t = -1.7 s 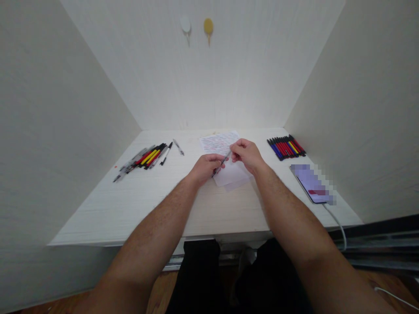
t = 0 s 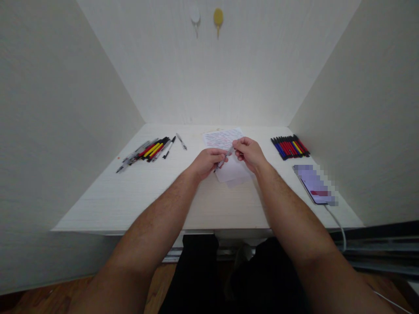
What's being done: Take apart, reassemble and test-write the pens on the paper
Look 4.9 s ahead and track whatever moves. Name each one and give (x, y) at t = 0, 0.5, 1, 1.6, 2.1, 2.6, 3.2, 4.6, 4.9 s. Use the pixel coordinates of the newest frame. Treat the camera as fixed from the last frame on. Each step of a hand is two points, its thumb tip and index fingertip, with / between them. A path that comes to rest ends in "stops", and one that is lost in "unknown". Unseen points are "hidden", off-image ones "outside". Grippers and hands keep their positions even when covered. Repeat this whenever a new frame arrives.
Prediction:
clear pen with grey grip: (225, 158) (225, 156) (228, 146) (236, 144) (239, 146) (240, 148) (243, 149) (242, 133) (248, 138)
left hand: (228, 159)/(229, 157) (227, 159)/(229, 156) (227, 153)/(229, 146) (232, 161)/(230, 149) (222, 167)/(219, 144) (226, 170)/(219, 147) (227, 170)/(220, 147) stops
right hand: (232, 142)/(236, 147) (232, 143)/(232, 147) (244, 130)/(244, 135) (236, 137)/(237, 137) (239, 144)/(240, 135) unknown

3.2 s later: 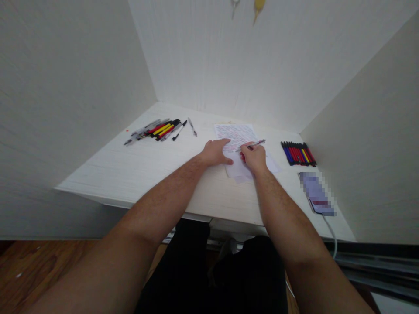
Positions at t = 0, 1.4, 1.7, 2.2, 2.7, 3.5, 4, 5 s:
clear pen with grey grip: (252, 146) (257, 129) (262, 135) (251, 145) (251, 146) (254, 145) (255, 144) (250, 146)
right hand: (243, 146)/(241, 153) (267, 111)/(262, 111) (255, 135)/(251, 140) (242, 147)/(242, 153) (241, 148)/(240, 151) (245, 147)/(243, 150) (247, 147)/(246, 151) (243, 148)/(241, 151)

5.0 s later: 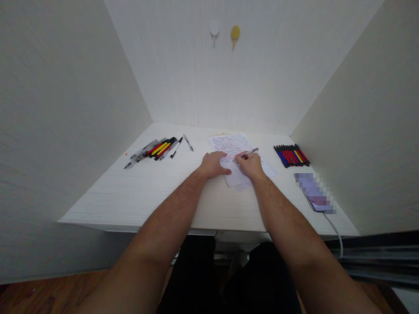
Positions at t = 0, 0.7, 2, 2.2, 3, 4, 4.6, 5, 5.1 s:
clear pen with grey grip: (246, 154) (260, 152) (251, 151) (264, 146) hidden (308, 156) stops
clear pen with grey grip: (188, 142) (188, 142) (188, 142) (188, 142) (188, 142) (188, 142) (206, 145) (219, 147) (228, 151)
left hand: (231, 173)/(227, 155) (231, 172)/(227, 155) (229, 170)/(225, 155) (229, 170)/(226, 155) (230, 170)/(228, 155) (202, 150)/(199, 146) (197, 150)/(190, 146) (218, 153)/(217, 148) (225, 158)/(225, 152)
right hand: (239, 157)/(238, 160) (248, 150)/(252, 149) (241, 154)/(241, 149) (260, 151)/(256, 145) (302, 152)/(304, 153) (242, 155)/(241, 157) (242, 154)/(240, 156) (238, 149)/(236, 153) (237, 145)/(237, 152)

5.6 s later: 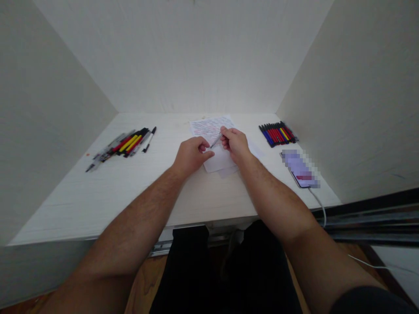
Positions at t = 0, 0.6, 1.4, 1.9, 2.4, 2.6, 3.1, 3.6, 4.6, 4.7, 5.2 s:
clear pen with grey grip: (215, 142) (213, 144) (209, 152) (208, 151) (207, 151) (208, 151) (207, 156) (205, 161) (197, 161) (199, 162) (204, 163)
black ink refill: hidden hidden hidden hidden hidden hidden (218, 146) (217, 155) (222, 140) stops
clear pen barrel: hidden hidden (217, 140) (216, 141) (215, 140) (216, 140) (232, 135) (229, 146) hidden hidden hidden
left hand: (213, 154)/(209, 148) (209, 150)/(212, 153) (210, 150)/(213, 152) (211, 151)/(211, 151) (211, 150)/(212, 149) (211, 151)/(211, 149) (210, 154)/(213, 155) (209, 161)/(212, 159) (205, 155)/(208, 150) stops
right hand: (220, 124)/(225, 136) (219, 128)/(222, 134) (218, 129)/(215, 129) (216, 131)/(218, 133) (216, 132)/(217, 132) (215, 133)/(217, 134) (235, 125)/(236, 127) (228, 145)/(230, 144) (221, 147)/(222, 149) stops

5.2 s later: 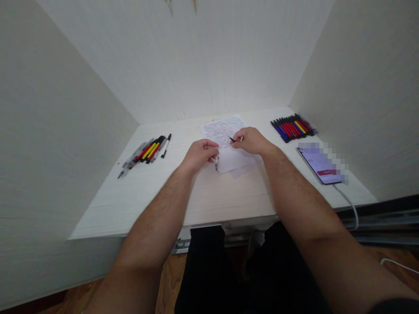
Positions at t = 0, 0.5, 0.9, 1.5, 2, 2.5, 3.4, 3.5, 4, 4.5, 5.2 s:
clear pen with grey grip: (216, 163) (219, 158) (219, 158) (219, 158) (219, 158) (215, 154) (218, 159) (218, 159) (217, 157) (217, 157) (216, 152)
black ink refill: (233, 140) (231, 149) (231, 149) (231, 149) (231, 149) (233, 141) (237, 124) (236, 125) (230, 130) (225, 142) (222, 136)
left hand: (219, 152)/(218, 148) (218, 145)/(216, 143) (203, 145)/(205, 146) (206, 146)/(207, 148) (213, 149)/(219, 146) (218, 155)/(219, 155) (222, 152)/(225, 150) (222, 152)/(225, 149) (221, 151)/(224, 148) (221, 151)/(224, 149) (218, 149)/(221, 145)
right hand: (234, 146)/(233, 145) (255, 130)/(248, 128) (258, 133)/(253, 129) (258, 133)/(254, 129) (253, 129)/(248, 127) (226, 151)/(230, 153) (234, 125)/(238, 127) (234, 125)/(237, 127) (230, 131)/(231, 130) (225, 134)/(230, 137) (249, 148)/(249, 145)

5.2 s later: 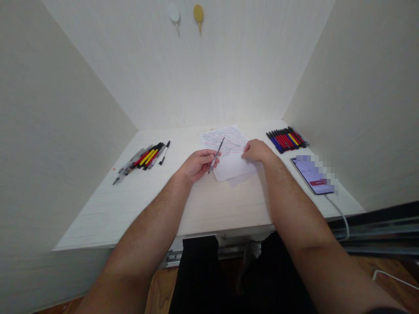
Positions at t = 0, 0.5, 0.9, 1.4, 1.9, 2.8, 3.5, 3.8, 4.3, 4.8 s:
clear pen barrel: (245, 158) (245, 157) (248, 155) (235, 156) (248, 155) (238, 143) (234, 140) (231, 143) (244, 150) (237, 151)
right hand: (246, 158)/(246, 154) (249, 157)/(245, 156) (251, 155)/(247, 154) (240, 154)/(236, 151) (251, 152)/(252, 148) (240, 140)/(240, 139) (231, 137)/(235, 139) (229, 144)/(231, 143) (242, 149)/(247, 149) (236, 151)/(238, 151)

